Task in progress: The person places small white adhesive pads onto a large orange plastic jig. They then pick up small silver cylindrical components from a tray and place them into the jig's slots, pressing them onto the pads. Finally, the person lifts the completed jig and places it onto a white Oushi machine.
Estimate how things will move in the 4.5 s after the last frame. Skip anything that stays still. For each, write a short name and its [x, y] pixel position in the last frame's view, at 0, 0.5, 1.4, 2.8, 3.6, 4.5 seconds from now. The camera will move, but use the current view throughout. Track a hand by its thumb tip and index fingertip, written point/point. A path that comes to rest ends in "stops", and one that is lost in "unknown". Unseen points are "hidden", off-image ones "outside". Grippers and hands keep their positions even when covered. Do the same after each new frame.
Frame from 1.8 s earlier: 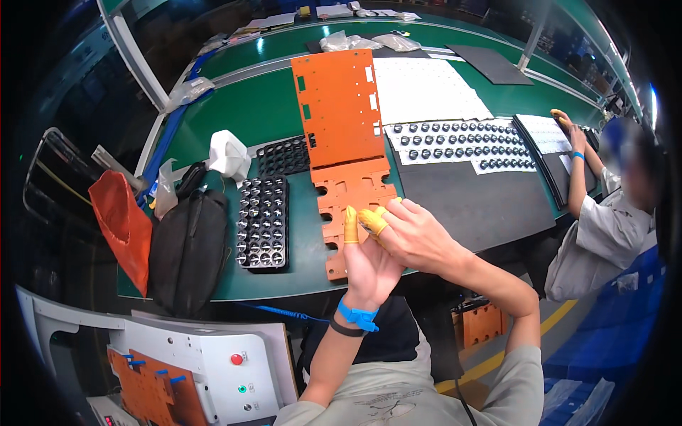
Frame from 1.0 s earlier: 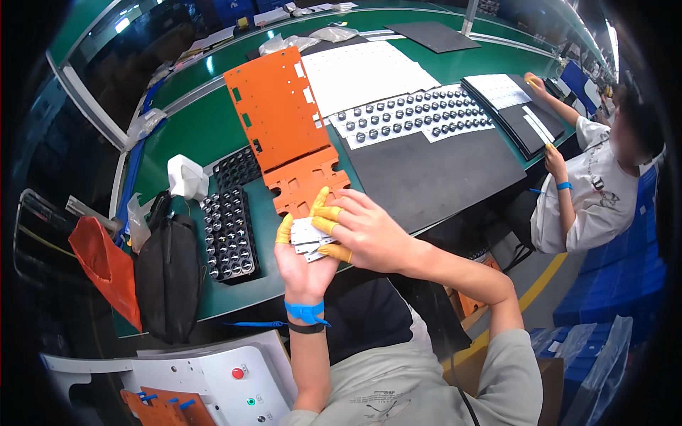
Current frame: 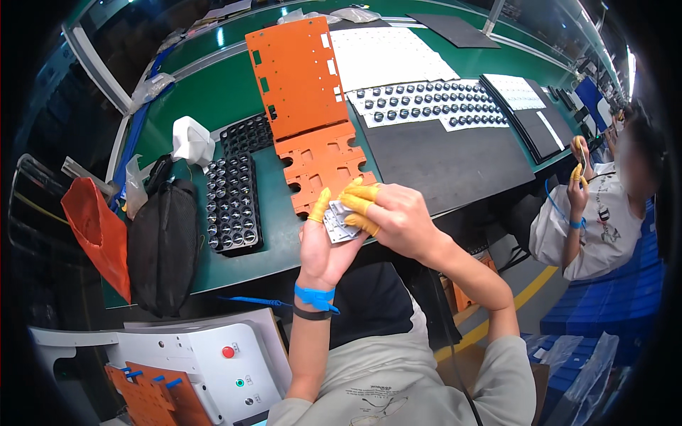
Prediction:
stack of small white plates: [341, 223] [340, 228] [272, 272] [299, 266] [321, 234] [296, 225]
small white square plate: hidden hidden hidden [310, 243] [332, 211] [347, 146]
black and silver cylindrical component: hidden hidden hidden [316, 233] [342, 213] hidden
left hand: [324, 194]/[354, 179] [325, 201]/[352, 189] [250, 255]/[276, 237] [300, 251]/[303, 222] [344, 217]/[321, 198] [280, 207]/[293, 191]
right hand: [356, 219]/[351, 198] [353, 233]/[341, 201] [244, 202]/[242, 187] [328, 243]/[317, 226] [352, 232]/[354, 212] [350, 145]/[374, 150]

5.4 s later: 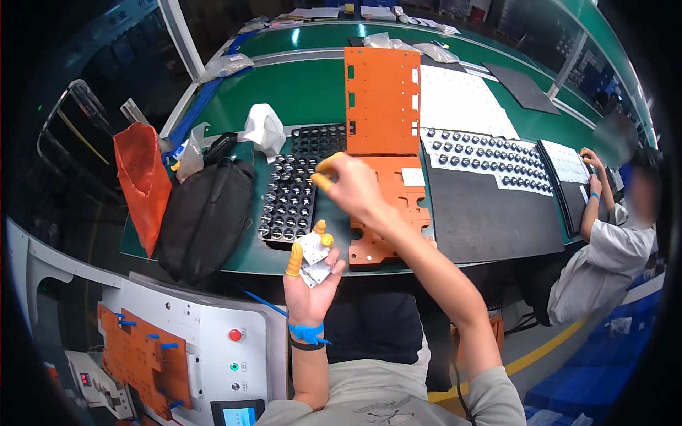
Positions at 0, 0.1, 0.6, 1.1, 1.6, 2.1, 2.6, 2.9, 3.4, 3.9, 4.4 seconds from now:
stack of small white plates: [314, 262] [310, 265] [302, 268] [329, 281] [343, 285] [349, 286] [349, 281] [347, 281] [353, 280] [349, 276] [336, 275]
small white square plate: hidden hidden hidden [329, 257] [345, 265] [355, 261] [366, 272] [367, 272] [371, 259] [429, 197] [419, 204]
black and silver cylindrical component: hidden hidden hidden [340, 253] [350, 262] [361, 262] [369, 274] [372, 270] [376, 262] hidden hidden
left hand: [293, 244]/[318, 224] [283, 246]/[309, 229] [283, 256]/[303, 231] [315, 266]/[331, 237] [332, 268]/[348, 241] [343, 257]/[360, 243] [362, 276]/[371, 255] [366, 274]/[369, 251] [383, 271]/[360, 243] [379, 268]/[357, 236] [357, 265]/[347, 242]
right hand: [316, 179]/[322, 170] [296, 181]/[306, 174] [293, 180]/[307, 172] [348, 263]/[342, 241] [360, 270]/[353, 248] [373, 271]/[369, 254] [389, 282]/[380, 268] [391, 285]/[383, 265] [385, 273]/[392, 261] [434, 199]/[438, 215] [424, 203]/[426, 219]

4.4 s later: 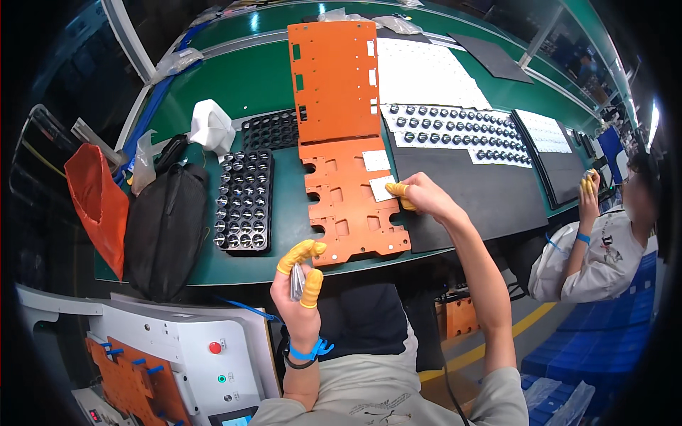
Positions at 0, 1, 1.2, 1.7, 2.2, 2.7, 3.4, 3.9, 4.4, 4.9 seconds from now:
stack of small white plates: [297, 282] [286, 282] [283, 284] [268, 285] [273, 291] [284, 300] [300, 296] [344, 290] [285, 281] [268, 280]
small white square plate: hidden hidden hidden hidden [265, 267] [283, 278] [309, 280] [363, 261] [390, 220] [390, 220]
black and silver cylindrical component: hidden hidden hidden hidden [249, 172] [306, 268] [317, 274] hidden hidden hidden
left hand: [318, 271]/[306, 244] [269, 270]/[285, 234] [268, 270]/[282, 241] [253, 272]/[264, 251] [238, 263]/[271, 239] [266, 280]/[285, 240] [331, 290]/[301, 244] [368, 280]/[350, 245] [295, 266]/[290, 239] [253, 275]/[258, 240]
right hand: [390, 186]/[395, 202] [391, 185]/[406, 190] [368, 172]/[388, 173] [245, 170]/[257, 156] [240, 180]/[259, 165] [314, 280]/[312, 259] [328, 280]/[322, 266] [376, 255]/[380, 248] [395, 220]/[403, 232] [325, 203]/[340, 197]

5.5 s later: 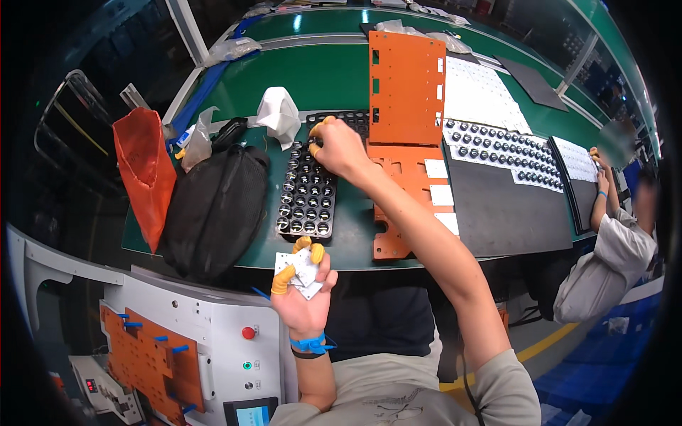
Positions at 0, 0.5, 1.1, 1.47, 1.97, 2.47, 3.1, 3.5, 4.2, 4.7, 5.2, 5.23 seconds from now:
stack of small white plates: [303, 274] [340, 282] [369, 288] [376, 290] [386, 293] [386, 292] [386, 291] [384, 283] [365, 264] hidden hidden hidden
small white square plate: hidden [335, 267] [367, 264] [372, 267] [385, 269] [386, 266] [402, 270] [405, 260] [397, 239] [369, 232] [375, 226] [376, 226]
black and silver cylindrical component: [317, 141] [354, 249] [375, 258] [383, 266] [393, 266] [394, 261] [405, 263] [409, 253] hidden hidden hidden hidden
left hand: [288, 267]/[305, 239] [322, 253]/[344, 241] [355, 252]/[378, 236] [372, 264]/[385, 240] [371, 264]/[401, 246] [372, 260]/[385, 239] [381, 263]/[399, 255] [375, 260]/[397, 252] [390, 247]/[385, 240] [364, 235]/[352, 237] [370, 228]/[357, 230] [371, 228]/[358, 230]
right hand: [314, 146]/[316, 137] [358, 260]/[357, 238] [375, 272]/[381, 252] [380, 280]/[392, 259] [387, 283]/[401, 259] [393, 284]/[404, 254] [404, 285]/[410, 251] [409, 267]/[416, 248] [402, 247]/[386, 233] [422, 239]/[429, 202] [419, 246]/[427, 205] [419, 246]/[427, 205]

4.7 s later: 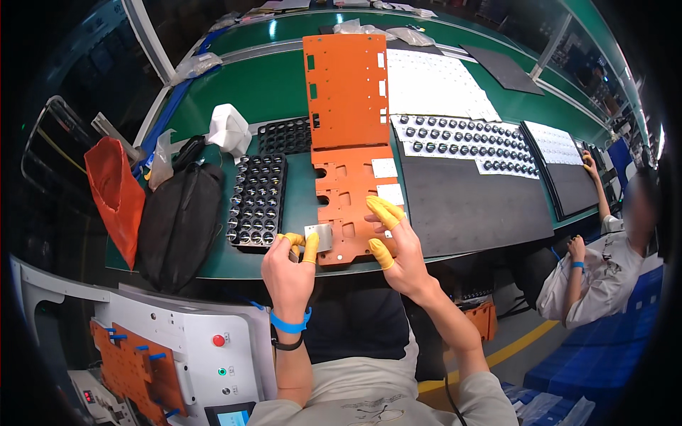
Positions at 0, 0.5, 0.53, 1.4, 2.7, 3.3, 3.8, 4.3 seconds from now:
stack of small white plates: hidden hidden hidden hidden [275, 296] [305, 300] [311, 296] [314, 293]
small white square plate: hidden hidden hidden hidden [259, 280] [316, 288] [325, 291] [329, 286]
black and silver cylindrical component: hidden hidden hidden hidden [273, 258] [327, 277] [331, 282] [334, 279]
left hand: [312, 241]/[300, 245] [320, 234]/[308, 236] [320, 234]/[310, 237] [320, 264]/[308, 265] [239, 283]/[263, 245] [342, 302]/[310, 248] [356, 303]/[327, 260] [357, 295]/[332, 256]
right hand: [365, 243]/[370, 204] [364, 250]/[370, 207] [364, 250]/[370, 207] [297, 241]/[292, 214] [281, 270]/[280, 246] [333, 292]/[329, 266] [340, 296]/[344, 273] [345, 288]/[346, 273]

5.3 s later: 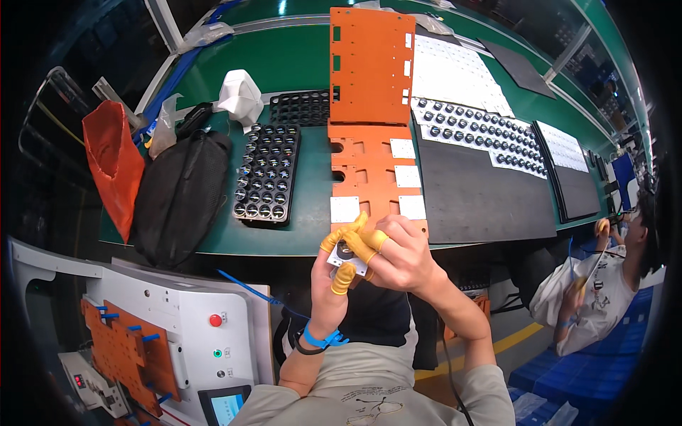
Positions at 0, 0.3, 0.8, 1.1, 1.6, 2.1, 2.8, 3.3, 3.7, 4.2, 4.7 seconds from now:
small white square plate: [347, 259] [368, 254] [333, 193] [334, 172] [341, 176] stops
small white square plate: hidden hidden hidden hidden hidden hidden [234, 288] [254, 259] [282, 270] [304, 294] [334, 264]
black and silver cylindrical component: [345, 249] [360, 248] hidden hidden hidden hidden hidden hidden hidden hidden hidden
black and silver cylindrical component: hidden hidden hidden hidden hidden hidden hidden [269, 245] [291, 257] [307, 275] [331, 253]
left hand: [347, 267]/[346, 227] [366, 262]/[349, 227] [328, 193]/[314, 194] [326, 170]/[311, 174] [334, 178]/[319, 184] [335, 207]/[318, 204] [214, 269]/[231, 255] [221, 243]/[253, 213] [253, 253]/[289, 214] [279, 269]/[305, 224] [305, 242]/[329, 202]
right hand: [370, 265]/[365, 248] [373, 258]/[373, 238] [381, 236]/[383, 202] [385, 241]/[389, 209] [370, 254]/[368, 225] [349, 218]/[345, 190] [237, 195]/[256, 191] [276, 254]/[271, 237] [301, 272]/[292, 245] [314, 291]/[308, 263] [331, 262]/[333, 236]

